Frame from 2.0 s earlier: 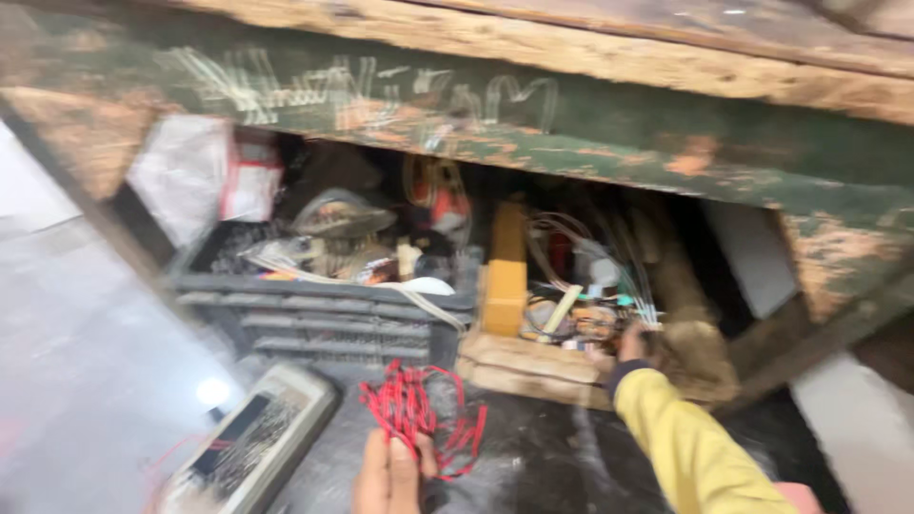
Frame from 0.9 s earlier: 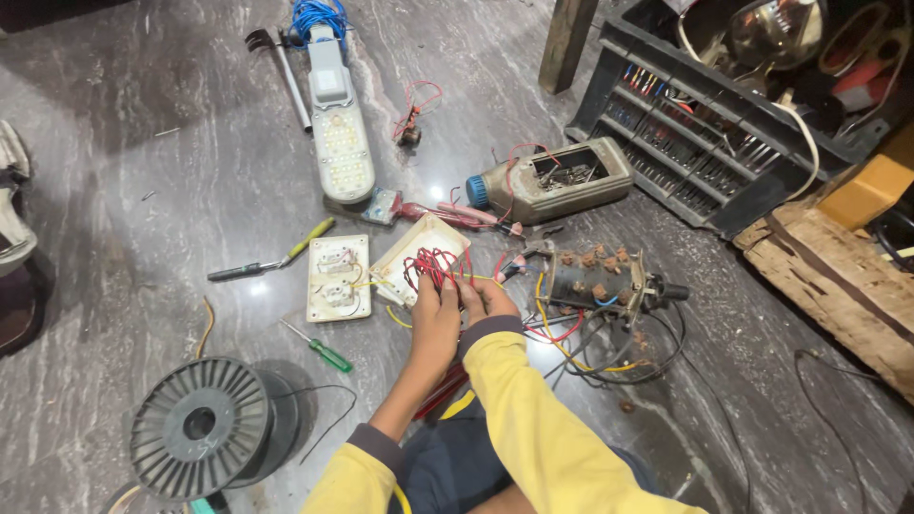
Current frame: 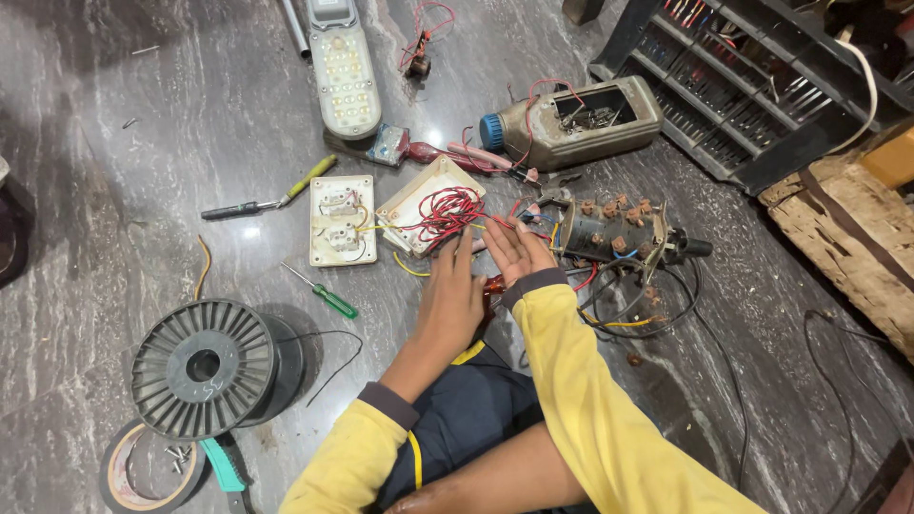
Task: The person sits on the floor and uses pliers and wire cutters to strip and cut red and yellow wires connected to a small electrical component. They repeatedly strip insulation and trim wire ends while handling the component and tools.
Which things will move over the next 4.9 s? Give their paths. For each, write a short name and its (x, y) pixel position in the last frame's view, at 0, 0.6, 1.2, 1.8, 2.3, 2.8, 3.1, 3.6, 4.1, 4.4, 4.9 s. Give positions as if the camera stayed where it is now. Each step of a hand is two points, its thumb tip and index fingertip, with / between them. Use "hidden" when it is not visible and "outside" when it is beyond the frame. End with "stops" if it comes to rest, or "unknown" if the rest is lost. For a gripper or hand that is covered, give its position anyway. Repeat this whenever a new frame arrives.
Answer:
red and black wire bundle: (451, 213) (440, 212) (439, 225) (453, 241) stops
teal-handled wire stripper: (233, 493) (233, 493) (233, 493) (233, 493) (233, 493) (233, 493) (233, 493) (233, 493) outside (248, 453) (359, 330)
left hand: (479, 281)/(465, 229) (448, 277)/(456, 229) (475, 237)/(474, 226) (425, 242)/(421, 234) (392, 256)/(385, 250) (434, 308)/(423, 292) (440, 313)/(425, 290) outside/(262, 504) outside (240, 487)/(219, 466) (402, 367)/(373, 346)
right hand: (524, 225)/(510, 219) (507, 224)/(496, 213) (484, 238)/(475, 219) (484, 236)/(477, 226) (499, 230)/(492, 216) (509, 230)/(502, 215) (505, 234)/(500, 221) (484, 235)/(478, 223) (485, 231)/(477, 221) (483, 234)/(475, 223) (492, 231)/(486, 222)

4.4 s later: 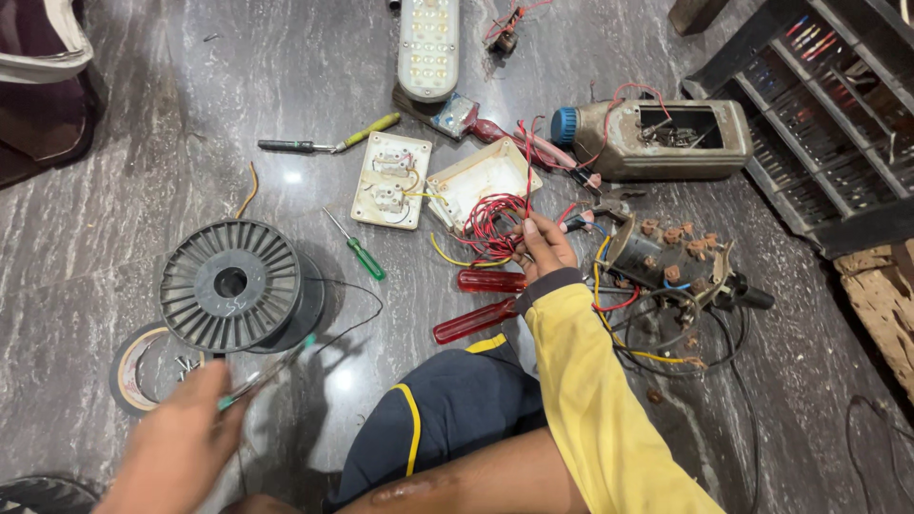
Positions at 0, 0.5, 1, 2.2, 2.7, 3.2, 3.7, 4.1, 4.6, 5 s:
red and black wire bundle: (496, 226) (504, 225) (508, 211) (523, 273) (520, 244) (528, 243) (505, 255) (512, 267) (508, 275) (502, 277)
teal-handled wire stripper: (257, 383) (392, 291) (367, 277) stops
pink-handled pliers: (578, 174) (578, 174) (578, 174) (588, 142) (542, 45) (464, 145) (457, 268) stops
left hand: (238, 413)/(223, 387) (419, 339)/(395, 312) (575, 221)/(578, 213) (621, 171)/(602, 154) (588, 44)/(568, 44) (451, 168)/(458, 144) (438, 305)/(449, 268) (453, 302)/(457, 281) (451, 313)/(454, 276) (453, 310)/(457, 276)
right hand: (532, 228)/(526, 215) (543, 226)/(539, 216) (558, 221)/(559, 212) (565, 237)/(561, 234) (560, 225)/(552, 218) (569, 228)/(569, 213) (535, 236)/(536, 220) (542, 235)/(542, 218) (537, 239)/(539, 224) (522, 243)/(523, 230)

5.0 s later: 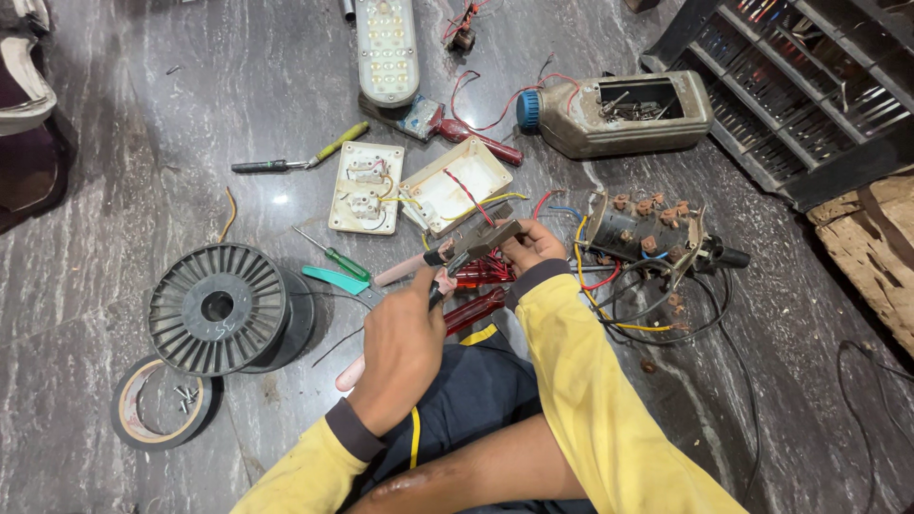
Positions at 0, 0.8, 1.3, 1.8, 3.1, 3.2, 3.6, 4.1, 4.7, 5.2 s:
red and black wire bundle: (484, 268) (488, 269) (490, 273) (488, 267) (487, 273) (488, 273) (483, 271) (478, 256) (502, 250) (501, 238)
pink-handled pliers: (443, 268) (449, 271) (452, 275) (451, 276) (451, 290) (451, 289) (450, 290) (459, 295) (451, 299) (492, 278)
left hand: (435, 306)/(435, 272) (445, 311)/(440, 277) (456, 306)/(447, 276) (461, 298)/(444, 293) (455, 313)/(443, 301) (457, 312)/(443, 302) (459, 311)/(444, 300) (468, 316)/(447, 300) (412, 263)/(402, 242) (264, 257)/(280, 235)
right hand: (499, 233)/(499, 220) (500, 241)/(501, 223) (502, 241)/(504, 223) (502, 236)/(500, 218) (497, 246)/(495, 230) (496, 245)/(495, 231) (500, 239)/(492, 236) (496, 240)/(492, 236) (485, 248)/(481, 238) (547, 231)/(542, 218)

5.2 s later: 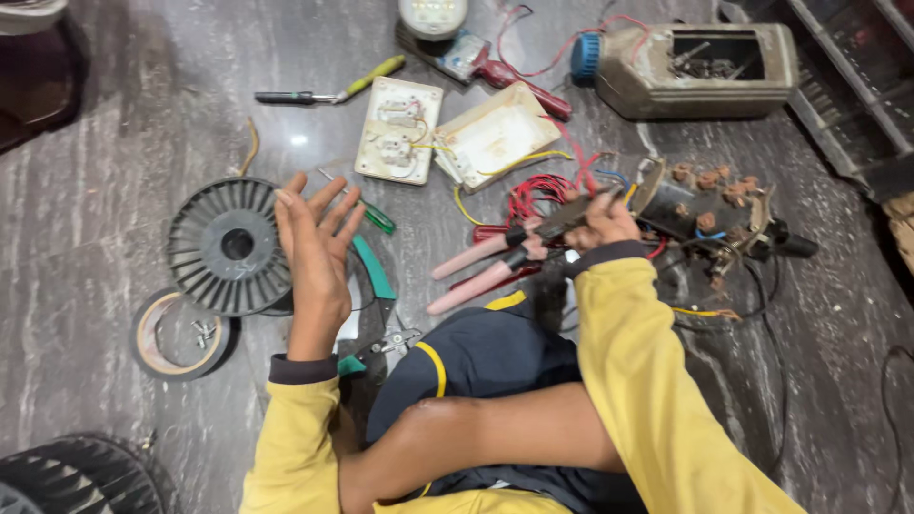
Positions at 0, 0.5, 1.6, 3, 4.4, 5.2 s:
red and black wire bundle: (540, 200) (540, 201) (525, 204) (527, 196) (523, 197) (509, 206)
pink-handled pliers: (526, 243) (533, 242) (481, 265) (491, 263) (486, 258) (473, 231)
short yellow-orange wire piece: (251, 146) (251, 146) hidden (510, 176) (426, 144) (437, 176)
left hand: (289, 197)/(306, 173) (210, 227)/(230, 168) (284, 136)/(267, 125) (507, 168)/(499, 165) (389, 116)/(369, 94) (467, 259)/(463, 212)
right hand: (593, 197)/(589, 182) (598, 194)/(590, 184) (546, 212)/(539, 207) (536, 205)/(525, 200) (553, 200)/(530, 203) (520, 205)/(512, 199)

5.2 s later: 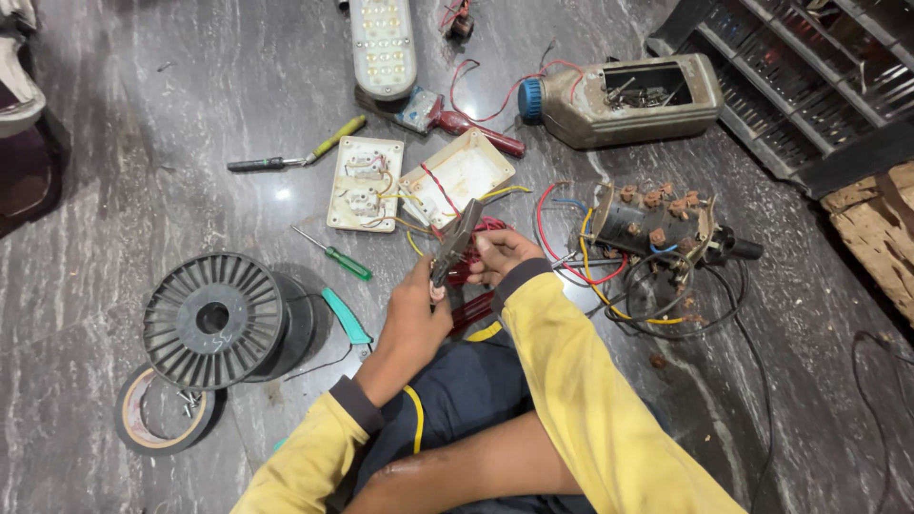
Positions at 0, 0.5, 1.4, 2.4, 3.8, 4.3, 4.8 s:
red and black wire bundle: (476, 243) (476, 266) (466, 269) (470, 241) (474, 244) stops
pink-handled pliers: (441, 271) (447, 280) (449, 278) (453, 294) stops
short yellow-orange wire piece: (400, 221) (400, 221) (400, 221) (421, 227) (437, 234) (456, 227) (393, 221)
left hand: (439, 298)/(430, 255) (444, 309)/(444, 254) (454, 295)/(442, 257) (400, 238)/(419, 207) (410, 227)/(429, 192) (423, 224)/(429, 197) (384, 220)/(399, 182)

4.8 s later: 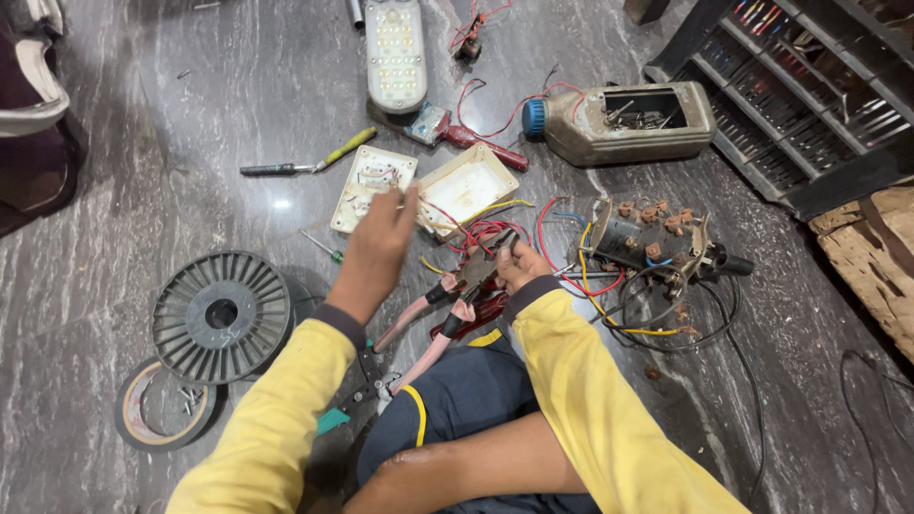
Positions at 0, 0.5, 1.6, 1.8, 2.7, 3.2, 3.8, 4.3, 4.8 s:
red and black wire bundle: (488, 246) (486, 237) (488, 266) (490, 266) (464, 271) (483, 228) stops
pink-handled pliers: (456, 298) (464, 282) (455, 286) (453, 288) (443, 279) (461, 268) (441, 260) (447, 244) (439, 228)
short yellow-orange wire piece: (400, 227) (346, 221) stops
left hand: (394, 225)/(410, 188) (471, 317)/(449, 267) (444, 321)/(437, 262) (443, 323)/(436, 265) (446, 298)/(428, 281) (472, 301)/(459, 263) (451, 282)/(440, 252) (432, 296)/(414, 287) (421, 285)/(412, 274)
right hand: (496, 249)/(484, 239) (496, 242)/(484, 238) (493, 260)/(491, 253) (491, 268)/(488, 261) (476, 246)/(479, 236) (422, 263)/(444, 261) (403, 287)/(423, 251) (414, 248)/(436, 217) (403, 241)/(422, 205)

